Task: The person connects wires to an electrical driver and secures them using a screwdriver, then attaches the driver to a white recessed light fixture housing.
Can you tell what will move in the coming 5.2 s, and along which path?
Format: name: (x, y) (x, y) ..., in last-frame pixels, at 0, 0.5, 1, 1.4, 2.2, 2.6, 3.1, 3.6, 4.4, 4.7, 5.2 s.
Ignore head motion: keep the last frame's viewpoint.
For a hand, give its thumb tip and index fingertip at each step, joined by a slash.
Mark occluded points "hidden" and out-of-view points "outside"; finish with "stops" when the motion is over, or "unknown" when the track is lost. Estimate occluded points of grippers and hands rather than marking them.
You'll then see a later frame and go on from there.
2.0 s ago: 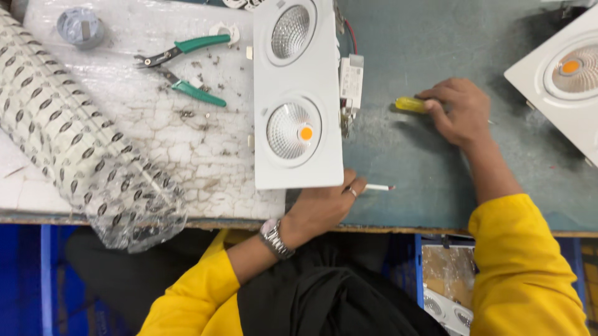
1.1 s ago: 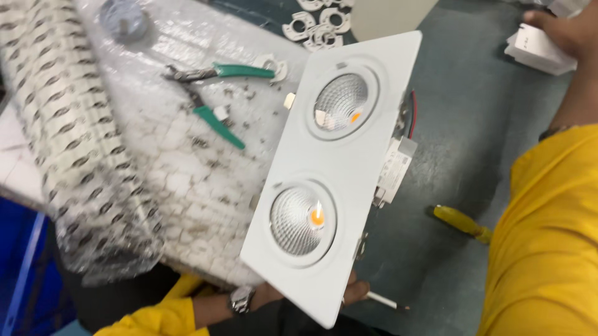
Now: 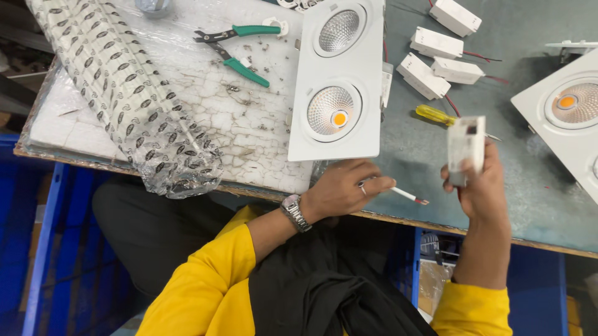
white LED driver with red and black wires: (466, 149) (398, 169) (391, 170) (385, 176) (382, 174) (383, 173) (383, 173) (383, 173) (380, 172) (383, 176) (383, 176)
left hand: (382, 190)/(392, 182) (377, 184)/(379, 174) (369, 187)/(370, 179) (362, 186)/(359, 186) (355, 201)/(362, 190) (354, 188)/(350, 189) (355, 189)/(354, 189) (352, 187)/(349, 189) (349, 192)/(345, 193) (349, 186)/(346, 187) (350, 176)/(347, 176)
right hand: (464, 158)/(466, 136) (411, 173)/(413, 154) (393, 186)/(400, 156) (385, 190)/(392, 170) (375, 197)/(389, 172) (407, 182)/(429, 166) (367, 183)/(390, 157) (362, 189)/(382, 188) (362, 189)/(367, 182) (421, 148)/(422, 138) (428, 119)/(424, 102)

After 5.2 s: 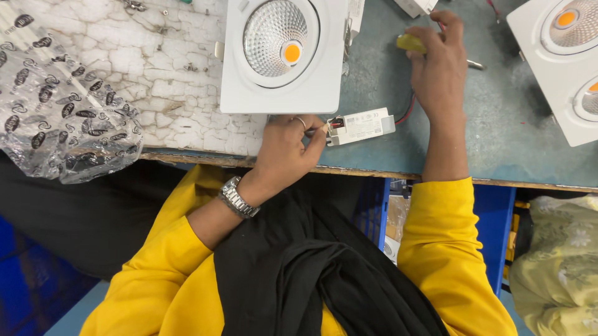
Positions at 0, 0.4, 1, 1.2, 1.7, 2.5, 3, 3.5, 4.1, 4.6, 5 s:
yellow-handled screwdriver: (425, 49) (513, 79) (468, 103) (474, 121) (434, 125) (400, 113) (447, 96) outside (593, 126) outside (494, 98)
left hand: (323, 131)/(319, 131) (322, 132)/(320, 130) (320, 132)/(319, 130) (320, 133)/(319, 131) (319, 135)/(320, 130) (318, 137)/(322, 127) (334, 130)/(336, 127) (342, 131)/(345, 125) (346, 135)/(347, 131) (344, 130)/(343, 128) (341, 128)/(340, 125)
right hand: (415, 54)/(415, 31) (554, 84)/(554, 62) (486, 108)/(560, 95) (494, 120)/(559, 114) (450, 136)/(527, 129) (416, 122)/(509, 111) (425, 122)/(534, 119) (435, 125)/(507, 99) (425, 132)/(481, 96) (433, 123)/(523, 97) (437, 120)/(543, 114)

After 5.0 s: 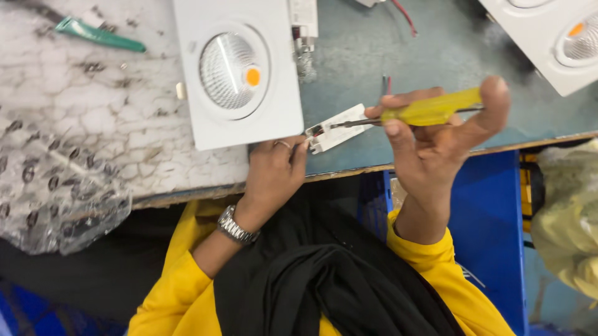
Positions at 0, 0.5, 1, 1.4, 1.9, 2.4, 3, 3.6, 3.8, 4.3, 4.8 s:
yellow-handled screwdriver: (406, 114) (392, 118) (387, 123) (376, 126) (367, 128) (362, 128) (358, 130) (347, 103) (349, 99) (347, 101) (342, 104)
white LED driver with red and black wires: (337, 128) (337, 128) (337, 128) (337, 128) (337, 128) (337, 128) (337, 128) (322, 131) stops
right hand: (388, 119)/(483, 97) (383, 123)/(478, 97) (377, 126)/(466, 98) (372, 127)/(447, 102) (365, 125)/(423, 98) (361, 127)/(409, 105) (353, 136)/(401, 119) (355, 70)/(351, 36) (353, 64)/(355, 32) (350, 67)/(358, 33) (344, 70)/(355, 37)

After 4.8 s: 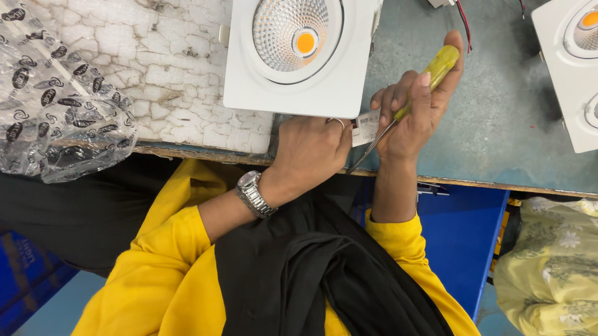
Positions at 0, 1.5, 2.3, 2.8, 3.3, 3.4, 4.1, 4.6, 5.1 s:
yellow-handled screwdriver: (406, 109) (404, 115) (403, 117) (471, 166) (477, 170) (486, 164) (446, 136) (440, 137) (429, 141)
left hand: (349, 130)/(341, 129) (347, 134)/(337, 131) (344, 139)/(339, 131) (338, 134)/(333, 136) (336, 138)/(331, 137) (336, 137)/(330, 136) (336, 136)/(330, 135) (337, 136)/(329, 135) (330, 137)/(334, 128)
right hand: (426, 74)/(450, 43) (426, 81)/(450, 48) (430, 95)/(448, 47) (473, 168)/(596, 191) (471, 168)/(587, 178) (479, 163)/outside (435, 137)/(557, 142) (431, 135)/(540, 145) (416, 134)/(502, 144)

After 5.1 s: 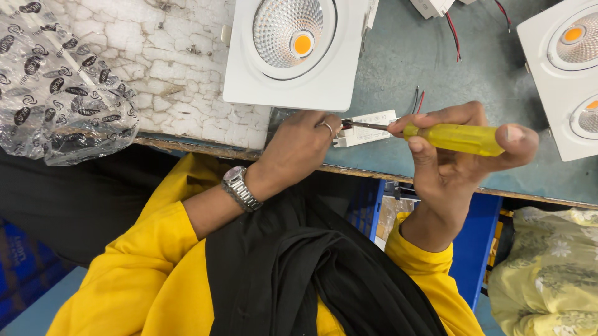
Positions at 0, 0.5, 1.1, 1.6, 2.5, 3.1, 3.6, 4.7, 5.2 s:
yellow-handled screwdriver: (423, 133) (454, 116) (408, 114) (415, 109) (346, 159) (109, 18) outside (128, 9) (92, 78)
white twin recessed light fixture: (299, 7) (299, 7) (299, 7) (299, 7) (299, 7) outside outside hidden hidden
white LED driver with red and black wires: (366, 129) (366, 129) (367, 135) (369, 134) (365, 135) (365, 135) (394, 135) hidden hidden
left hand: (330, 134)/(334, 125) (343, 135)/(339, 130) (343, 142)/(336, 136) (323, 146)/(337, 127) (349, 181)/(349, 161) (127, 21)/(163, 33) (133, 4)/(167, 27) (166, 27)/(175, 33) (136, 87)/(134, 83)
right hand: (411, 128)/(490, 135) (478, 112)/(569, 113) (440, 74)/(447, 41) (441, 71)/(454, 37) (460, 140)/(455, 62) outside (520, 126)/(523, 99) outside unknown

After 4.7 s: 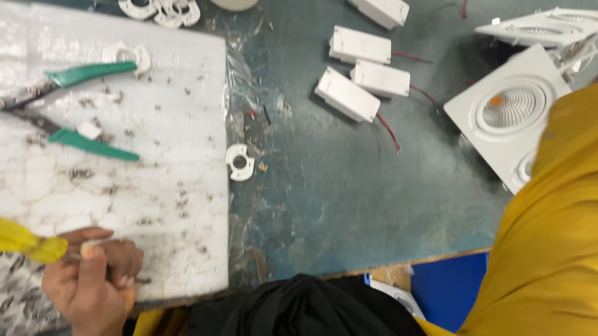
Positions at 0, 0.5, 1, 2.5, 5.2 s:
yellow-handled screwdriver: (45, 248) (41, 260) (58, 230) outside (468, 252)
white twin recessed light fixture: (523, 131) (523, 131) (523, 131) (284, 216) (236, 205)
left hand: (93, 243)/(106, 238) (88, 257)/(86, 248) (95, 238)/(96, 242) (75, 312)/(117, 271) (342, 255)/(347, 244)

